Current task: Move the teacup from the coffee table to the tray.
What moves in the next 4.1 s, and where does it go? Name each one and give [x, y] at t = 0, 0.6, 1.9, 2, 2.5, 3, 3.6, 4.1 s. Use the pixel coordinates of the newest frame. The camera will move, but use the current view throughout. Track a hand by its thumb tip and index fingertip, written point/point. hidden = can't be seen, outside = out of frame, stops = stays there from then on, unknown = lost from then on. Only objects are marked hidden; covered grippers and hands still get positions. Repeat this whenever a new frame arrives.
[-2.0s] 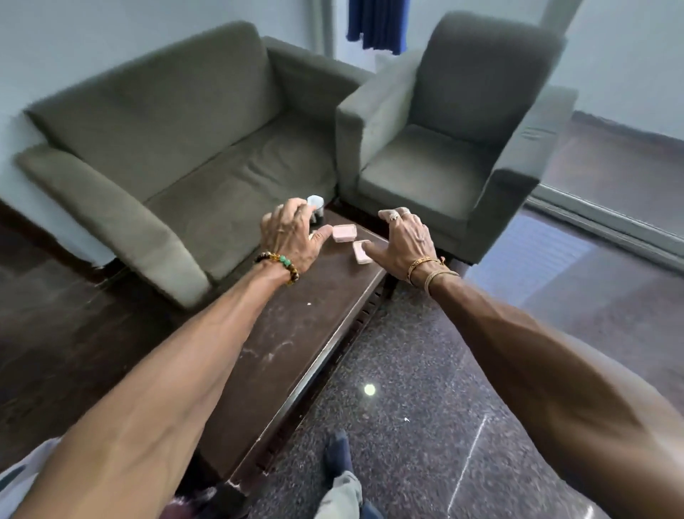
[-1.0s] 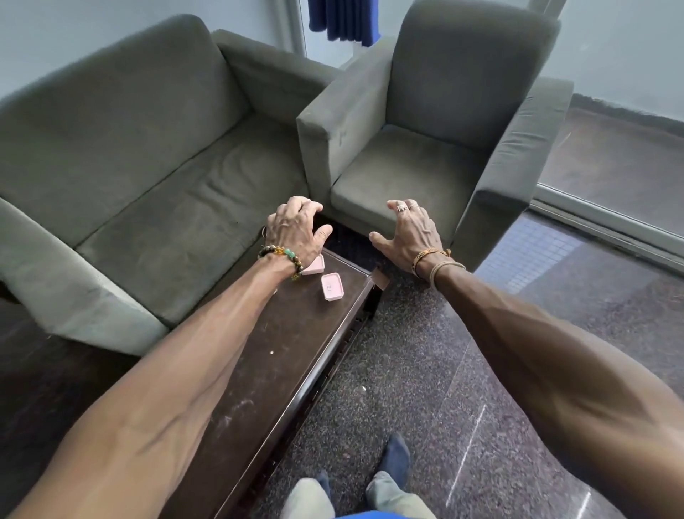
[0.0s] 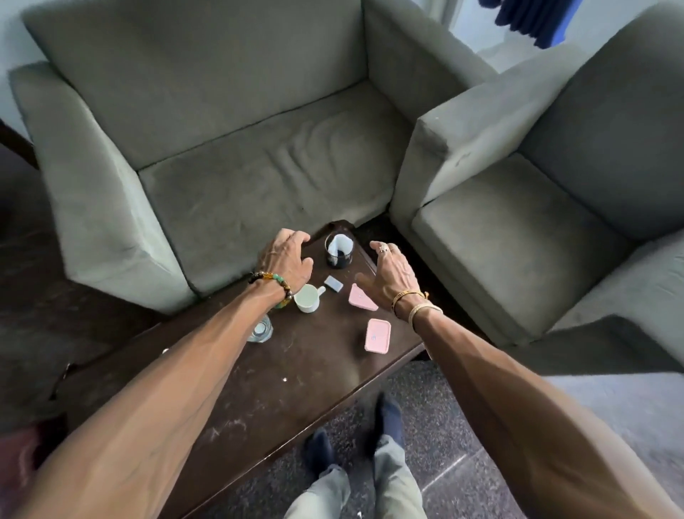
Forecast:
white teacup: [308, 299] [308, 299] [217, 250] [180, 257] outside outside outside outside
left hand: [307, 260]/[308, 240] [298, 304]/[295, 286] [235, 266]/[205, 237] [204, 276]/[167, 246] outside outside outside outside
right hand: [358, 276]/[371, 250] [322, 301]/[324, 282] [234, 260]/[218, 236] [199, 271]/[180, 245] outside outside outside outside

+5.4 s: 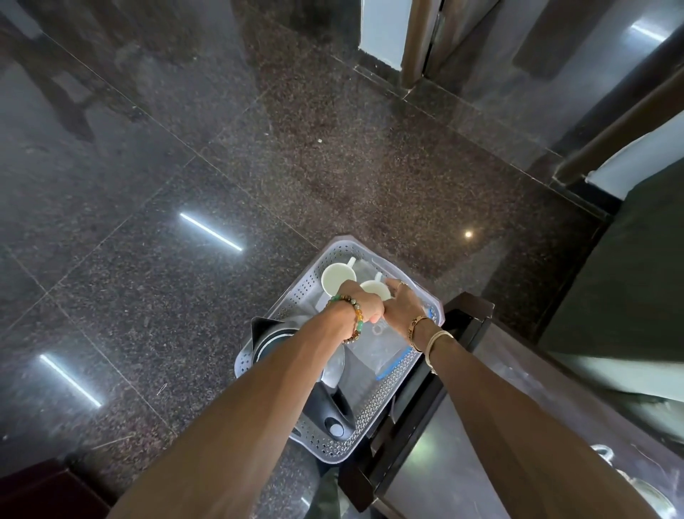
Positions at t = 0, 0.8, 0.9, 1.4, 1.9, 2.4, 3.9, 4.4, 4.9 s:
white teacup with patterned rim: [646, 507] [646, 507] [646, 507] [646, 507] [646, 507] hidden [645, 506] [619, 491] outside
left hand: [372, 318]/[360, 302] [534, 372]/[512, 346] [597, 420]/[568, 385] outside outside outside outside/[653, 492] [663, 493]/[652, 483] outside
right hand: [379, 307]/[372, 290] [538, 389]/[534, 356] [593, 430]/[589, 395] outside outside outside outside [665, 511]/[657, 501] outside

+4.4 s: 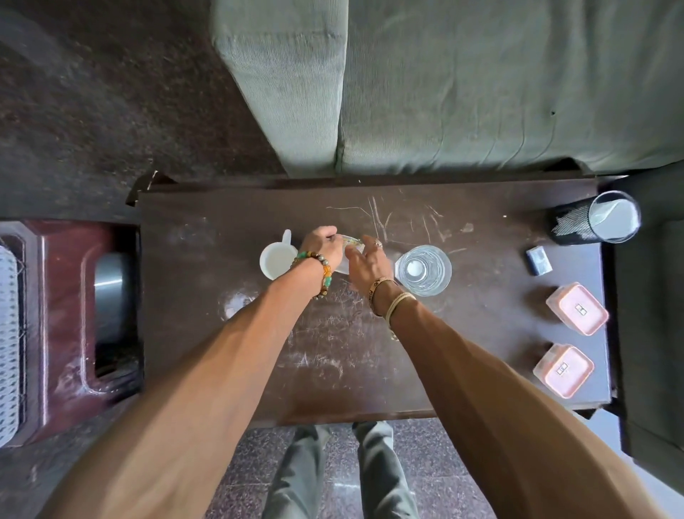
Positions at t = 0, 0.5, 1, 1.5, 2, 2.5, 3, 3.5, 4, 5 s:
white teacup with patterned rim: [347, 254] [347, 228] outside outside outside outside outside outside outside outside
left hand: [338, 234]/[341, 231] [331, 206]/[335, 198] outside unknown
right hand: [350, 247]/[361, 240] [365, 206]/[356, 210] outside unknown

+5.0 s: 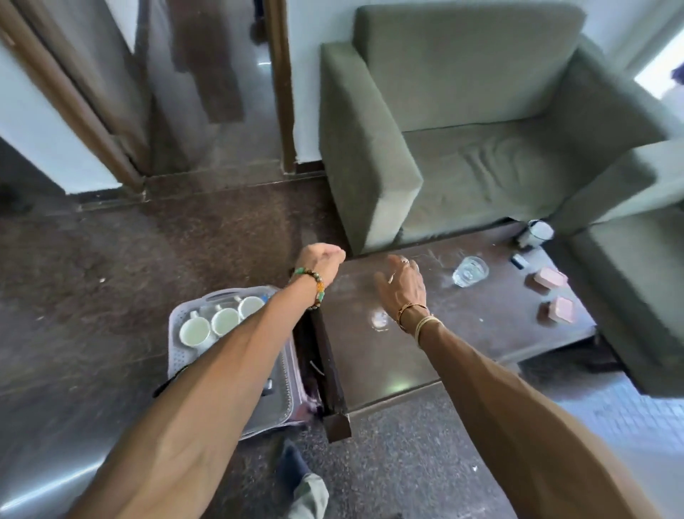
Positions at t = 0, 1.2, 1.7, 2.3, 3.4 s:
left hand: [344, 256]/[346, 258] [678, 359]/[682, 357] [605, 276]/[609, 275] [466, 262]/[458, 261] [396, 289]/[389, 291]
right hand: [378, 276]/[387, 263] outside [655, 293]/[668, 290] [496, 249]/[497, 238] [420, 283]/[419, 284]

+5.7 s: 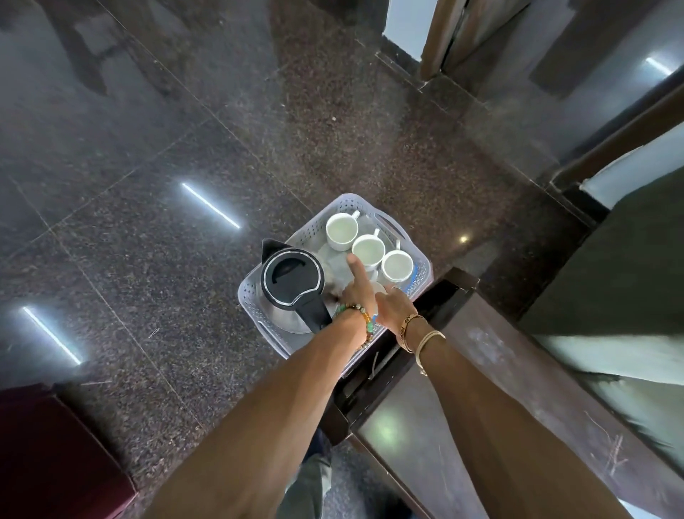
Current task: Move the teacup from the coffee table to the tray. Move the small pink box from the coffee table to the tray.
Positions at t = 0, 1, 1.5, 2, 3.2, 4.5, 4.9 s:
left hand: [350, 249]/[370, 283] [411, 306]/[402, 348] [598, 446]/[546, 471] outside outside outside outside
right hand: [379, 297]/[381, 294] [427, 353]/[433, 329] [588, 504]/[600, 468] outside outside outside outside

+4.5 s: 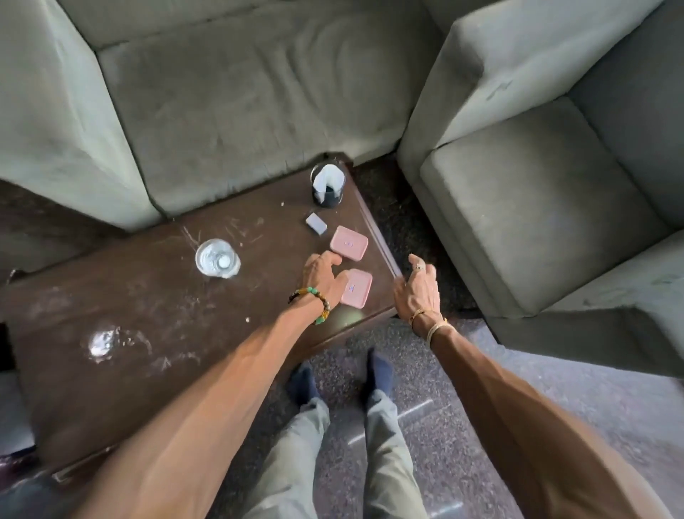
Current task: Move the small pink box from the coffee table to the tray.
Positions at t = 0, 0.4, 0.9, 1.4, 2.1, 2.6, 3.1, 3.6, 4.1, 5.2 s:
small pink box: [356, 288] [356, 288] [354, 282] [228, 241] outside outside outside outside outside outside
left hand: [345, 271]/[338, 261] [344, 286]/[337, 278] [337, 283]/[343, 284] [212, 254]/[210, 246] outside outside outside outside outside outside
right hand: [401, 278]/[412, 256] [376, 292]/[381, 280] [361, 276]/[362, 272] [248, 226]/[227, 217] outside outside outside outside outside outside

